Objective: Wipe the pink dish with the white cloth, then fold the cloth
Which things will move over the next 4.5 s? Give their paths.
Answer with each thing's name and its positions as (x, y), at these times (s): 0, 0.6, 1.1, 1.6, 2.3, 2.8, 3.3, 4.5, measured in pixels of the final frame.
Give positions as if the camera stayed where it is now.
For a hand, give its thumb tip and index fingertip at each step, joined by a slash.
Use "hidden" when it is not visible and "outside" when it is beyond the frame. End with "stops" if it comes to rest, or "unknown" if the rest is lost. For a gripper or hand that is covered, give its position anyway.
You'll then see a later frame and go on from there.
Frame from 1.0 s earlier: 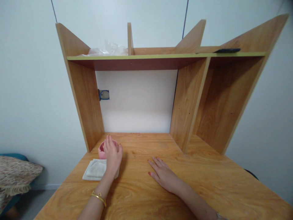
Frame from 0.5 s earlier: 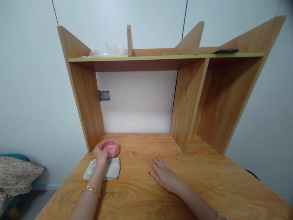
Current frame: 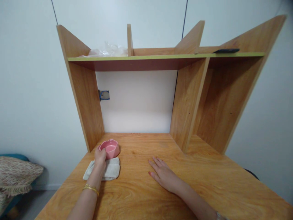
pink faceted dish: (110, 149) (126, 153) (141, 157) (142, 154) (141, 152) (140, 154) hidden (140, 154)
white cloth: (108, 169) (108, 169) (108, 169) (108, 169) (108, 169) (119, 145) (125, 130) (162, 153)
right hand: (149, 173)/(149, 162) (148, 172)/(150, 153) (145, 171)/(149, 148) (146, 167)/(151, 147) (112, 167)/(114, 160) unknown

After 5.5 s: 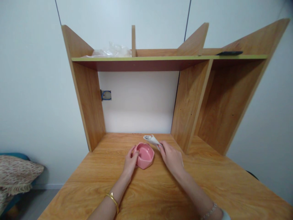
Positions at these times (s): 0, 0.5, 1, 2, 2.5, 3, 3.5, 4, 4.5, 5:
pink faceted dish: (145, 155) (140, 155) (144, 155) (146, 157) (150, 148) (148, 150) (146, 154) (143, 156) (149, 147) (148, 150)
white cloth: (153, 141) (168, 158) (170, 159) (168, 159) (160, 160) (161, 163) (168, 160) (165, 163) (160, 164) (160, 167)
left hand: (139, 151)/(136, 147) (138, 151)/(135, 143) (145, 158)/(142, 143) (148, 161)/(145, 144) (153, 165)/(143, 147) (149, 162)/(142, 150) (147, 160)/(141, 149) (143, 159)/(139, 146) (147, 160)/(138, 144) (150, 162)/(143, 151)
right hand: (160, 146)/(158, 146) (149, 157)/(149, 157) (150, 157)/(158, 145) (152, 155)/(154, 143) (156, 150)/(161, 140) (151, 154)/(158, 143) (154, 154)/(159, 143) (152, 158)/(154, 144) (155, 152)/(156, 144) (150, 154)/(153, 148)

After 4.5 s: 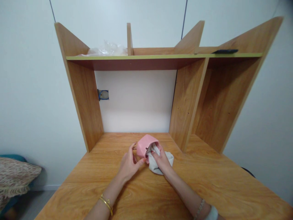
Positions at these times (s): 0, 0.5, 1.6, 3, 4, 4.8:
pink faceted dish: (147, 147) (145, 149) (143, 156) (146, 150) (143, 157) (146, 146)
white cloth: (158, 163) (157, 166) (168, 160) (161, 170) (172, 164) (157, 172)
left hand: (144, 159)/(135, 144) (147, 161)/(141, 151) (141, 160)/(137, 145) (148, 161)/(142, 150) (143, 161)/(139, 145) (147, 158)/(140, 147)

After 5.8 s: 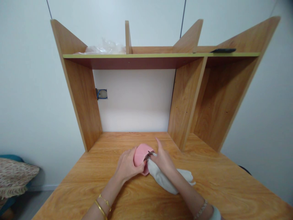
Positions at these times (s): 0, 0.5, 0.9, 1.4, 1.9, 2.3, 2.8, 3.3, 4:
pink faceted dish: (143, 157) (143, 152) (144, 146) (146, 152) (131, 144) (133, 142) (138, 144) (147, 147) (173, 149)
white cloth: (164, 178) (162, 176) (159, 177) (164, 181) (164, 176) (156, 178) (155, 183) stops
left hand: (143, 163)/(139, 147) (135, 150)/(131, 140) (145, 158)/(138, 146) (146, 162)/(141, 148) (128, 144)/(126, 148) (128, 144)/(127, 148) (135, 146)/(130, 146) (144, 153)/(139, 146) (135, 153)/(138, 148)
right hand: (150, 154)/(155, 138) (152, 152)/(154, 139) (150, 150)/(151, 143) (153, 150)/(158, 139) (156, 149)/(158, 143) (144, 157)/(145, 154) (152, 143)/(148, 142) (156, 146)/(152, 143) (181, 146)/(180, 151)

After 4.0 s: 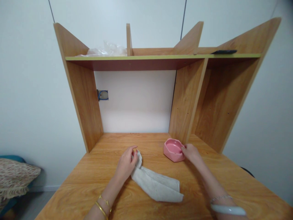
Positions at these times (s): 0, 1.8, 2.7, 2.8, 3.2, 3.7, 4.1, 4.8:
white cloth: (156, 185) (155, 183) (150, 169) (149, 171) (152, 173) (152, 172) (153, 173) (158, 167)
left hand: (136, 154)/(138, 149) (131, 155)/(130, 157) (121, 155)/(119, 153) (120, 156)/(118, 154) (126, 161)/(130, 160) (124, 163)/(127, 161) (130, 161)/(134, 159) (149, 177)/(156, 173)
right hand: (182, 148)/(181, 152) (163, 155)/(166, 159) (164, 163)/(164, 161) (162, 161)/(164, 160) (167, 177)/(168, 172) (170, 175)/(168, 171) (170, 177)/(171, 170) (173, 154)/(171, 148)

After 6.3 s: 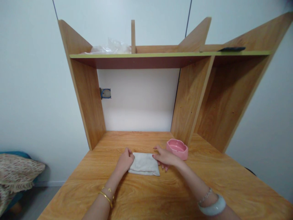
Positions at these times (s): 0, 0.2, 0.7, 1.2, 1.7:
white cloth: (144, 164) (145, 165) (181, 169) (185, 167) (188, 168)
right hand: (154, 157)/(153, 150) (157, 166)/(155, 155) (196, 169)/(194, 161) (196, 158)/(191, 155) (146, 173)/(147, 160)

